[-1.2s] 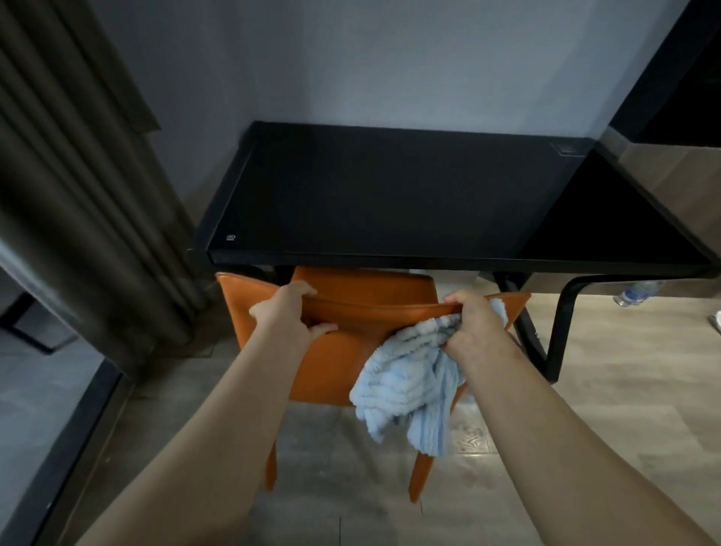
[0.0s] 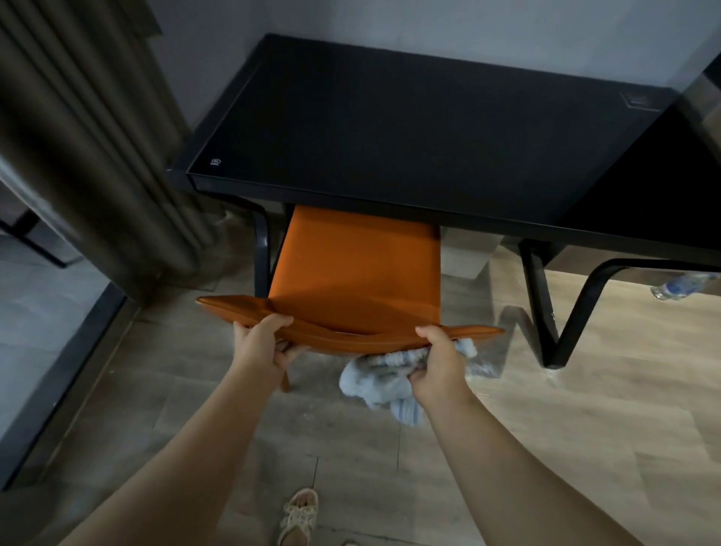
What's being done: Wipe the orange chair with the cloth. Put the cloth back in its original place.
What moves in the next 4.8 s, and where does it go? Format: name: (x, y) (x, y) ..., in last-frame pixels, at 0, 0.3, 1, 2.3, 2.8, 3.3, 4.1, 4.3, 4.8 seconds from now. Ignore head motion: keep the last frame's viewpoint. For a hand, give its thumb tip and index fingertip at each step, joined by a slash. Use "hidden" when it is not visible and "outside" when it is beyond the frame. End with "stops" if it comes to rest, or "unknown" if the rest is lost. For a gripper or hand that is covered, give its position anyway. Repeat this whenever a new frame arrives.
orange chair: (355, 310) (354, 286) (353, 270) (408, 289) (408, 289) (408, 289) hidden hidden hidden
light blue striped cloth: (389, 379) (378, 335) (374, 306) (578, 272) (686, 336) outside outside outside outside
left hand: (292, 319)/(266, 303) (295, 275)/(271, 265) (300, 238)/(278, 244) (672, 119)/(617, 134) outside outside outside outside outside
right hand: (408, 328)/(413, 319) (398, 284)/(404, 281) (399, 244)/(404, 259) outside outside outside outside outside outside

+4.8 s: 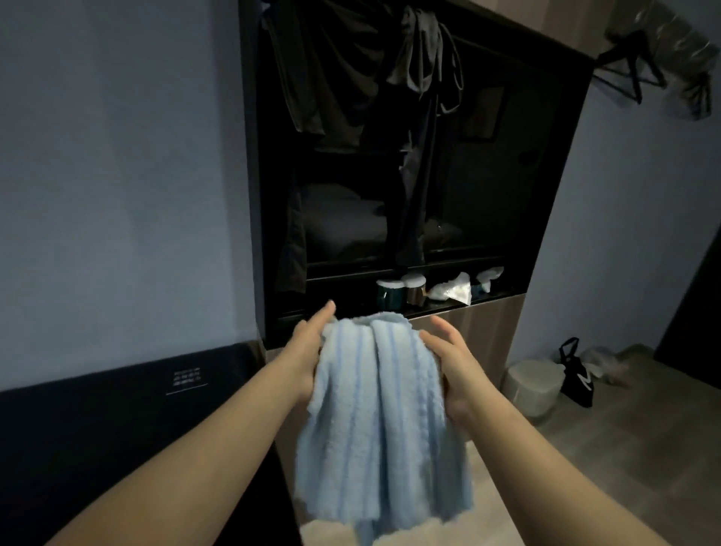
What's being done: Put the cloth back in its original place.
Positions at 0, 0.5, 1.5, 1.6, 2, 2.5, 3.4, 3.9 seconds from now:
light blue striped cloth: (379, 419) (393, 361) (360, 313) (360, 311) (352, 314) (350, 305) (340, 309) (338, 311)
left hand: (342, 303)/(337, 324) (367, 338)/(366, 324) (349, 308)/(338, 311) (349, 306)/(331, 311) (335, 303)/(322, 312) (340, 313)/(320, 308) (321, 314)/(317, 305) (322, 314)/(307, 307)
right hand: (415, 333)/(421, 318) (413, 326)/(401, 309) (369, 288)/(369, 295) (372, 292)/(373, 294) (361, 299)/(352, 306) (364, 302)/(371, 296) (350, 304)/(349, 301) (351, 301)/(353, 302)

